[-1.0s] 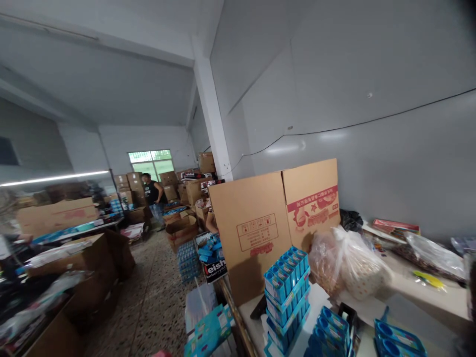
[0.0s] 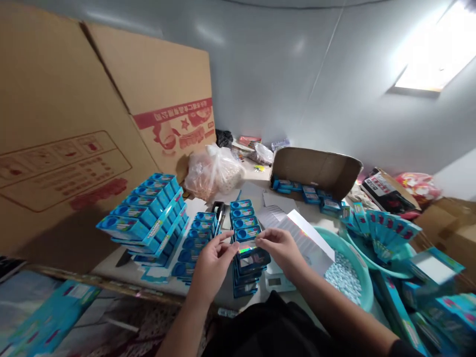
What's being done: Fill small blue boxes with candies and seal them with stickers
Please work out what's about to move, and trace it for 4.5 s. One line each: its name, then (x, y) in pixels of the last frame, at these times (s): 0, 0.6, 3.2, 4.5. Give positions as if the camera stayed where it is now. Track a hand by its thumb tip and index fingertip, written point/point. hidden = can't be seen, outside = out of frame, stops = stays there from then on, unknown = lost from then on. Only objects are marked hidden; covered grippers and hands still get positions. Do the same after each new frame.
white-backed holographic sticker sheet: (306, 241) (299, 236) (293, 329) (305, 331)
holographic seal sticker: (247, 248) (240, 233) hidden hidden
left hand: (240, 242)/(236, 235) (235, 229)/(231, 225) (292, 330)/(293, 300) (295, 335)/(305, 317)
right hand: (255, 240)/(257, 242) (249, 228)/(251, 228) unknown

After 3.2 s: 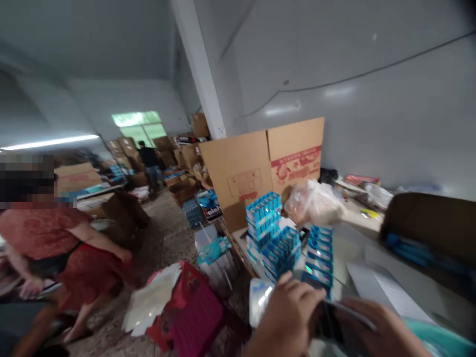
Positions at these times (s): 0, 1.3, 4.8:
white-backed holographic sticker sheet: (321, 315) (324, 306) hidden

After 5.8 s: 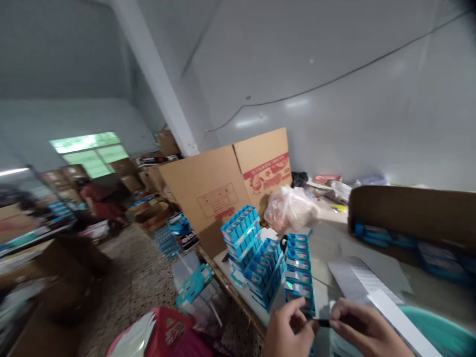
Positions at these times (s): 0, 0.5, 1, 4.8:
white-backed holographic sticker sheet: (402, 325) (388, 339) (353, 286) hidden
holographic seal sticker: (321, 323) (298, 257) (290, 239) hidden
left hand: (315, 327)/(308, 305) (289, 257)/(289, 266) (288, 240)/(289, 246) unknown
right hand: (332, 322)/(335, 333) (309, 256)/(309, 260) (291, 238)/(292, 239) unknown

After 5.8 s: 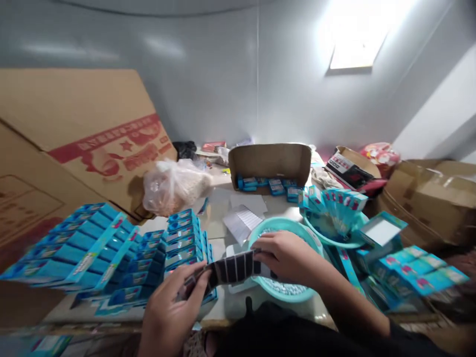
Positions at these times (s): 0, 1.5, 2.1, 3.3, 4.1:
white-backed holographic sticker sheet: (227, 270) (232, 253) (232, 260) (273, 257) (238, 256)
holographic seal sticker: hidden hidden hidden (208, 270) (179, 280)
left hand: (205, 275)/(205, 266) (248, 263)/(261, 256) (247, 270)/(256, 264) (203, 272)/(196, 258) (202, 288)/(197, 265)
right hand: (255, 254)/(260, 260) (270, 259)/(264, 263) (270, 257)/(266, 264) (263, 244)/(260, 231) (182, 278)/(186, 281)

